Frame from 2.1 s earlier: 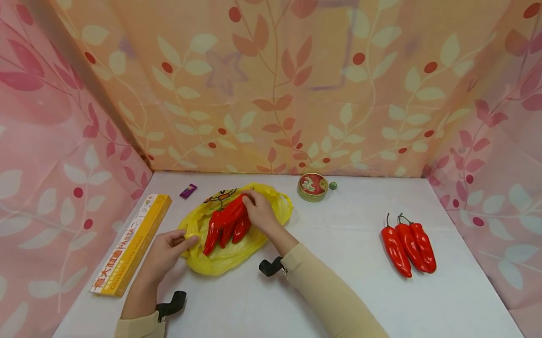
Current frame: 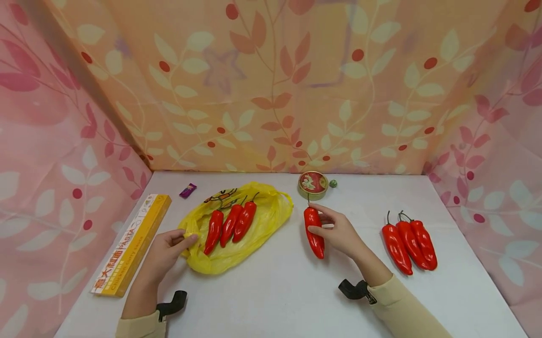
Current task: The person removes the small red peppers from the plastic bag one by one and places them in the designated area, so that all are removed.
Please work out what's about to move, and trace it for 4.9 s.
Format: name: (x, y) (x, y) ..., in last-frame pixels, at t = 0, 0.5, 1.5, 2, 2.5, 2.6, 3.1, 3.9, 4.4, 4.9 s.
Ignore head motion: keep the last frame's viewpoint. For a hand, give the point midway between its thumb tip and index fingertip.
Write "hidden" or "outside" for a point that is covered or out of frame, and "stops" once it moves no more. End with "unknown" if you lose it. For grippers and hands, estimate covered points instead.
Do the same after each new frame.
small red pepper: (314, 232) (342, 240) (380, 248) (382, 250) stops
right hand: (308, 216) (336, 224) (373, 233) (375, 235) (366, 224) (361, 220) (331, 217) (284, 207) (259, 207) (246, 207)

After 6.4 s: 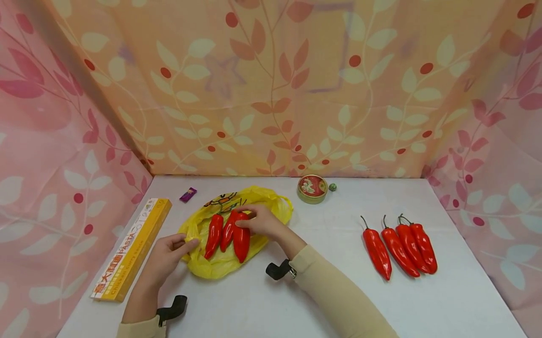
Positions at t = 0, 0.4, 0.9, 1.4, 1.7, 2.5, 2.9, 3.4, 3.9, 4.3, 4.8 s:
small red pepper: (241, 238) (248, 243) (265, 234) (288, 234) (299, 236) (333, 247) (346, 253) (363, 255) (367, 256) (362, 255) (369, 257)
right hand: (233, 219) (235, 226) (251, 219) (276, 217) (288, 218) (323, 231) (336, 236) (352, 238) (357, 238) (354, 237) (359, 241)

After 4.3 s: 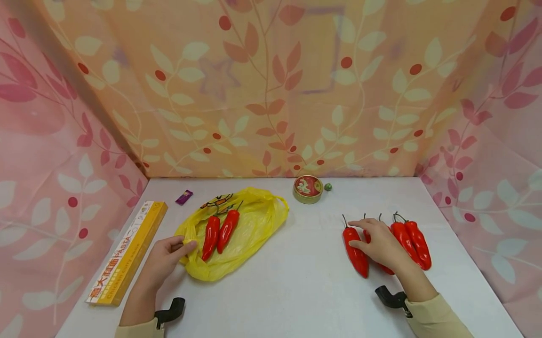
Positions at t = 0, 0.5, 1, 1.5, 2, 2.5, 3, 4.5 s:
right hand: (350, 235) (355, 239) (352, 228) (319, 217) (288, 215) (257, 214) (235, 211) (220, 217)

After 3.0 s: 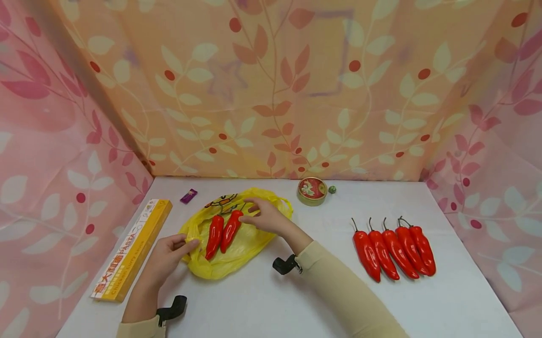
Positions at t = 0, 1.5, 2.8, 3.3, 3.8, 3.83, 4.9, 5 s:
small red pepper: (231, 230) (234, 234) (285, 236) (307, 237) (329, 245) (329, 245) (356, 254) (356, 255)
right hand: (240, 211) (225, 216) (276, 217) (300, 218) (321, 227) (322, 227) (347, 237) (347, 237)

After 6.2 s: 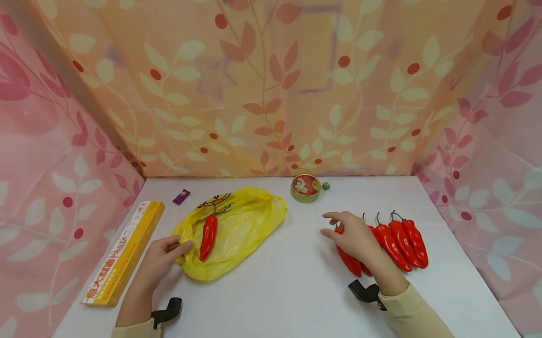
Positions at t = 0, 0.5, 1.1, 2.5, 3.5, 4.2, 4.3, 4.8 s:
small red pepper: (208, 237) (208, 237) (208, 237) (207, 239) (226, 222) (261, 227) (270, 227) (300, 234)
right hand: (321, 225) (282, 218) (240, 215) (200, 224) (217, 209) (250, 214) (258, 214) (292, 218)

